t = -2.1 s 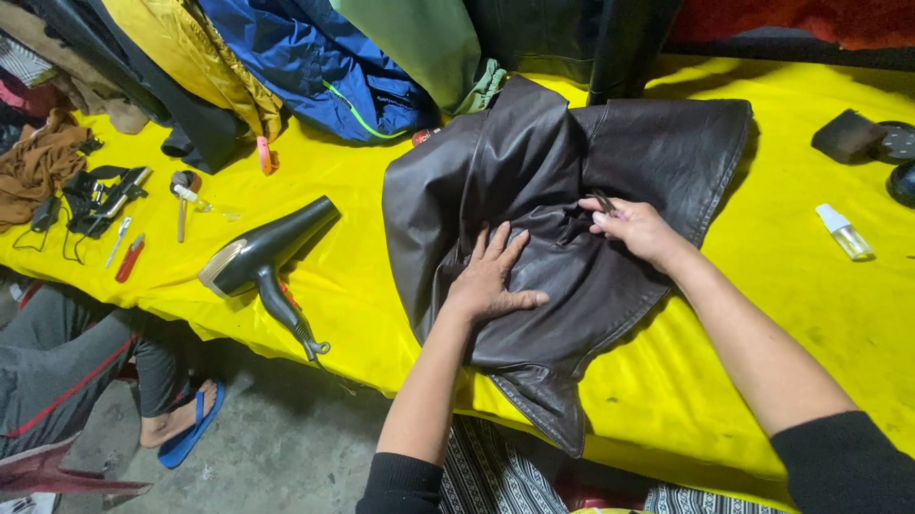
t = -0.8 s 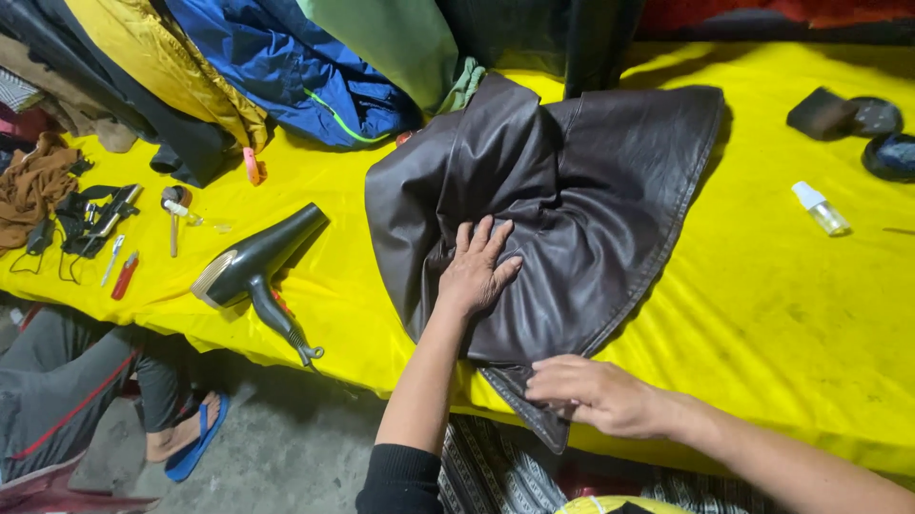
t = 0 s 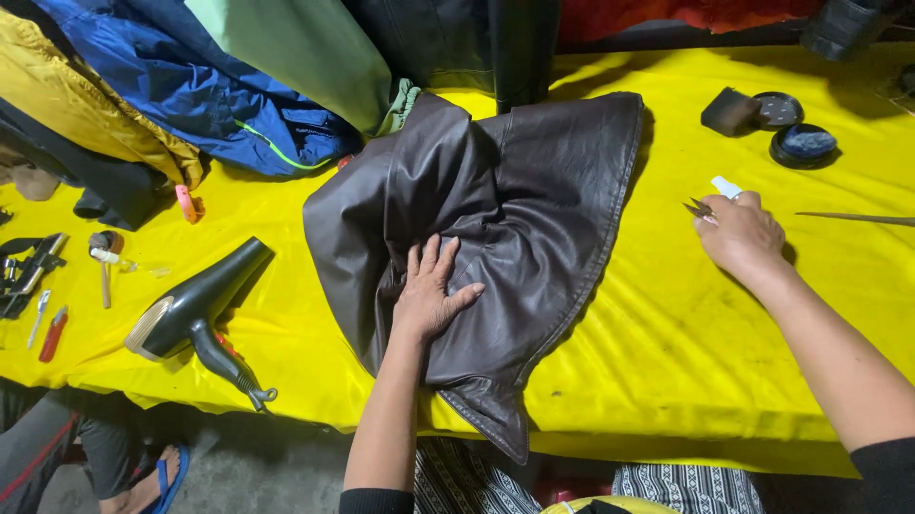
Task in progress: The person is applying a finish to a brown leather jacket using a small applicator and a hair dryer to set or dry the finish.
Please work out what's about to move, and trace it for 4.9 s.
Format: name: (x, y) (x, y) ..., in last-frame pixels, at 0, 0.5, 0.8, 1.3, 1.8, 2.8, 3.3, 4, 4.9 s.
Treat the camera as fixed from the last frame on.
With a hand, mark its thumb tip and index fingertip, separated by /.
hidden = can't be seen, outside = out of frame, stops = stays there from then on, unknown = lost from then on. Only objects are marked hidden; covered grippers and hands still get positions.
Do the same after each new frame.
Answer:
pink thread snips: (703, 213) (732, 222) stops
small blue applicator pad: (806, 143) (806, 143) (805, 140) (767, 110) (523, 310) (553, 255) (521, 233) hidden (529, 177)
left hand: (481, 284)/(453, 239) (463, 271)/(455, 241) (454, 273)/(453, 245) (472, 290)/(455, 249) (480, 314)/(454, 250) (479, 312)/(454, 247) (475, 310)/(453, 246) (478, 312)/(453, 248) (498, 285)/(465, 225)
right hand: (698, 215)/(703, 202) (803, 143)/(817, 127) (796, 143)/(815, 127) (772, 120)/(774, 115) (538, 323)/(533, 312) (560, 269)/(556, 257) (526, 248)/(523, 239) (491, 262)/(493, 256) (535, 177)/(532, 167)

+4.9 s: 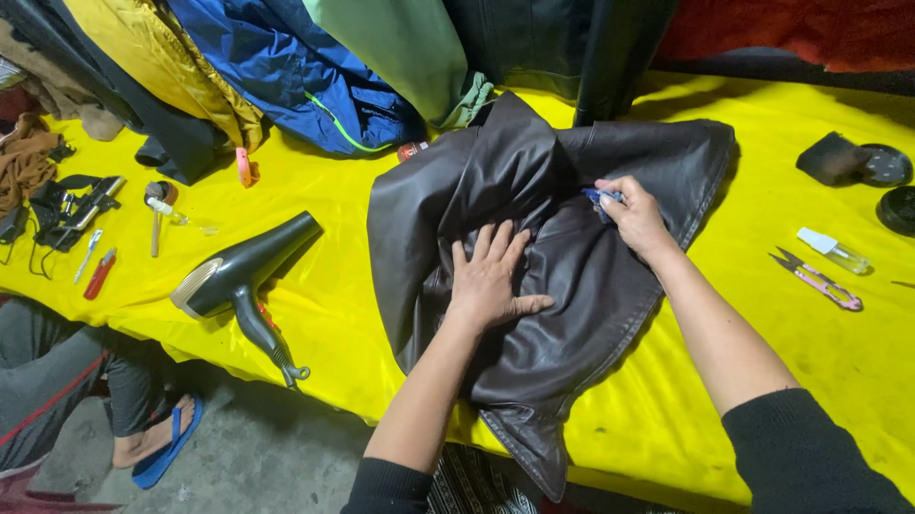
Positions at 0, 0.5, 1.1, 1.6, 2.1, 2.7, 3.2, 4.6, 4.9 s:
small blue applicator pad: (600, 198) (585, 237) (545, 234) (537, 243) (586, 294) (603, 241) (582, 309) (614, 236) (555, 262)
left hand: (553, 306)/(526, 237) (553, 316)/(522, 236) (550, 316)/(521, 234) (552, 317)/(522, 238) (545, 310)/(536, 243) (546, 313)/(546, 264) (552, 329)/(544, 259) stops
right hand: (602, 198)/(600, 186) (587, 246)/(582, 237) (550, 232)/(551, 225) (541, 247)/(544, 239) (591, 296)/(587, 287) (596, 245)/(599, 238) (586, 319)/(589, 312) (612, 247)/(617, 238) (563, 261)/(563, 252)

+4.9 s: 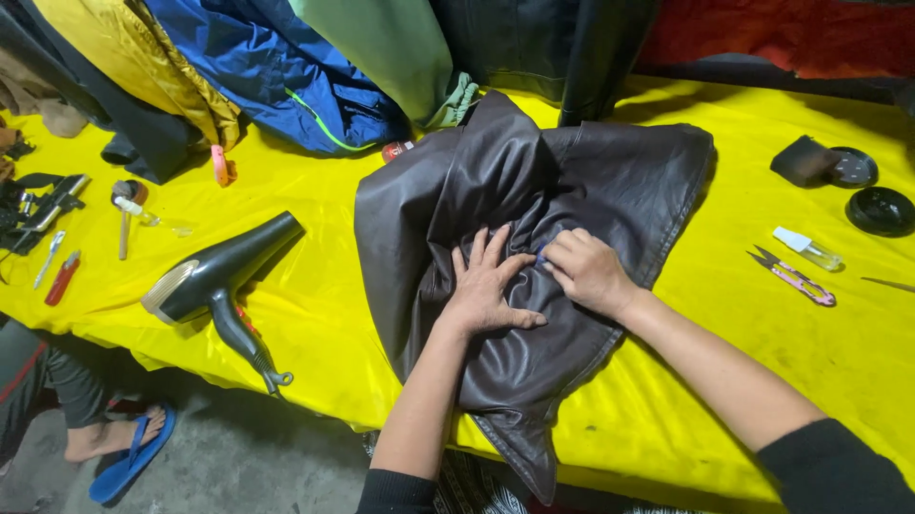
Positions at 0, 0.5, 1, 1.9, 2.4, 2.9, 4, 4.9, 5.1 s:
small blue applicator pad: (543, 261) (572, 248) (601, 235) (611, 229) (616, 271) (563, 323) (593, 268) (828, 219) (886, 207)
left hand: (542, 327)/(534, 260) (542, 328)/(533, 265) (543, 327)/(534, 264) (542, 328)/(531, 268) (541, 326)/(531, 266) (542, 298)/(531, 264) (535, 308)/(533, 248) stops
right hand: (551, 259)/(551, 251) (562, 225)/(563, 219) (600, 246)/(602, 236) (605, 238)/(608, 230) (617, 279)/(617, 272) (569, 333)/(569, 323) (587, 276)/(589, 264) (834, 202)/(854, 190) (784, 248)/(794, 233)

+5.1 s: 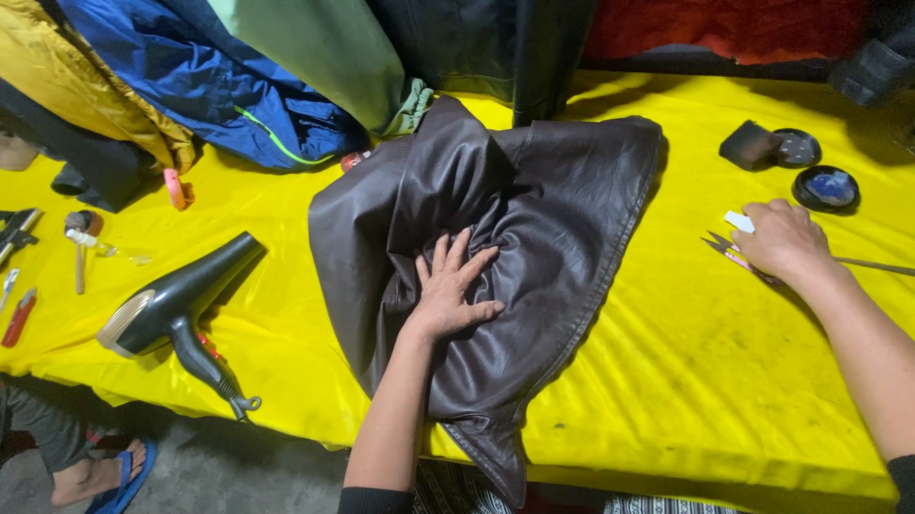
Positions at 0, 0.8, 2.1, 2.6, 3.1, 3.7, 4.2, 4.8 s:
small clear spray bottle with white top: (746, 226) (563, 261) (558, 228) (523, 257) (500, 243) (568, 240) (511, 272) (513, 239)
left hand: (501, 308)/(495, 251) (505, 327)/(494, 250) (506, 328)/(490, 239) (506, 329)/(489, 241) (506, 328)/(486, 240) (504, 323)/(486, 237) (479, 288)/(488, 241) (470, 289)/(474, 231)
right hand: (737, 232)/(747, 217) (557, 273)/(541, 250) (547, 242)/(547, 202) (515, 268)/(502, 233) (500, 250)/(491, 217) (557, 258)/(549, 220) (505, 282)/(485, 256) (507, 243)/(500, 218)

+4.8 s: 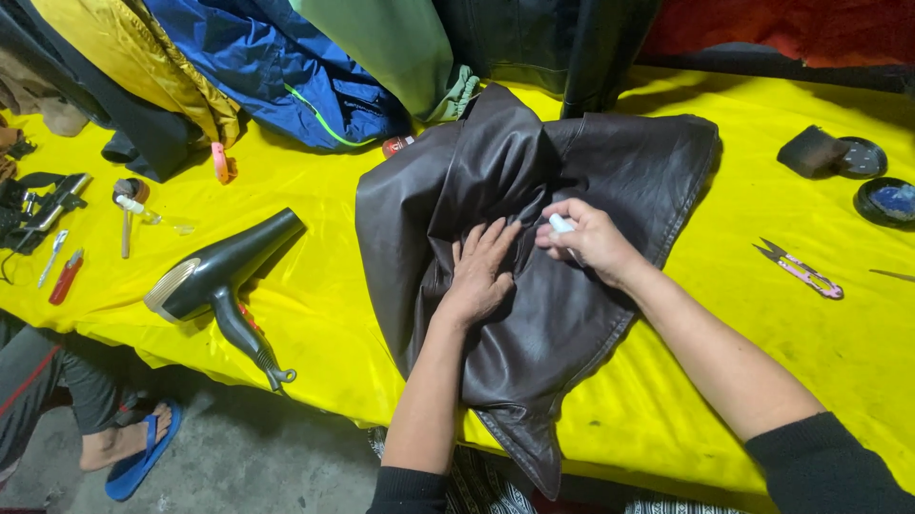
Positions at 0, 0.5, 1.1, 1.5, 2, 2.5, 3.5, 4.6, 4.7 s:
small clear spray bottle with white top: (565, 231) (580, 242) (568, 305) (536, 303) (564, 246) (605, 219) (581, 225) (654, 266) (658, 264)
left hand: (508, 280)/(517, 222) (507, 279)/(531, 238) (524, 274)/(538, 254) (510, 262)/(531, 251) (490, 242)/(524, 243) (530, 285)/(525, 246) (538, 312)/(538, 260) (580, 356)/(565, 280) (582, 362)/(565, 280)
right hand: (551, 236)/(544, 210) (560, 256)/(559, 222) (557, 314)/(537, 286) (530, 308)/(509, 289) (541, 254)/(539, 230) (589, 224)/(587, 201) (573, 234)/(568, 207) (641, 278)/(638, 244) (637, 282)/(632, 250)

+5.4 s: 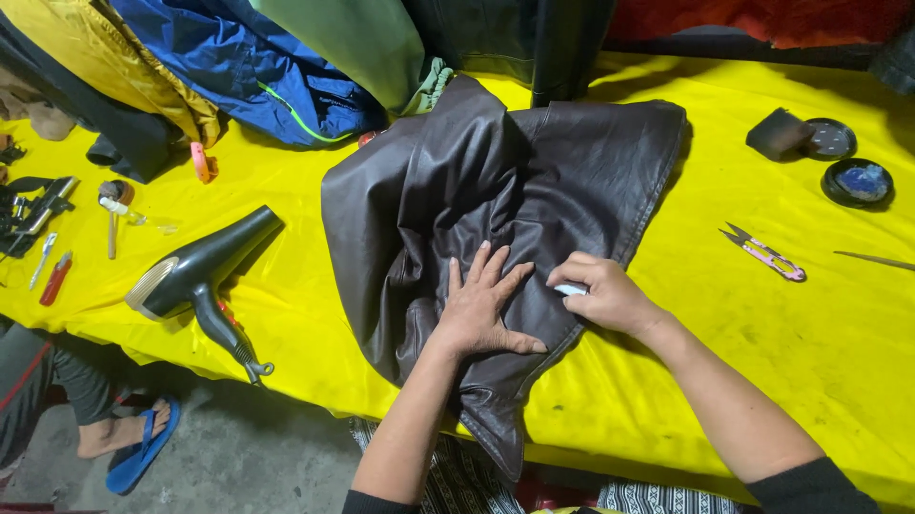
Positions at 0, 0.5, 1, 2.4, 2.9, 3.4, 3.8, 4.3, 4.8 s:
small clear spray bottle with white top: (573, 290) (561, 295) (589, 249) (553, 257) (572, 220) (593, 214) (627, 221) (766, 211) (773, 229)
left hand: (542, 356)/(529, 266) (530, 389)/(523, 339) (527, 398)/(532, 351) (536, 388)/(526, 349) (534, 387)/(521, 353) (532, 386)/(520, 356) (530, 384)/(518, 355) (468, 374)/(465, 377) (216, 300)/(210, 326)
right hand: (566, 296)/(548, 277) (556, 311)/(542, 289) (571, 270)/(568, 244) (542, 273)/(527, 256) (558, 210)/(555, 200) (566, 219)/(568, 199) (610, 231)/(612, 209) (736, 210)/(749, 173) (585, 326)/(582, 292)

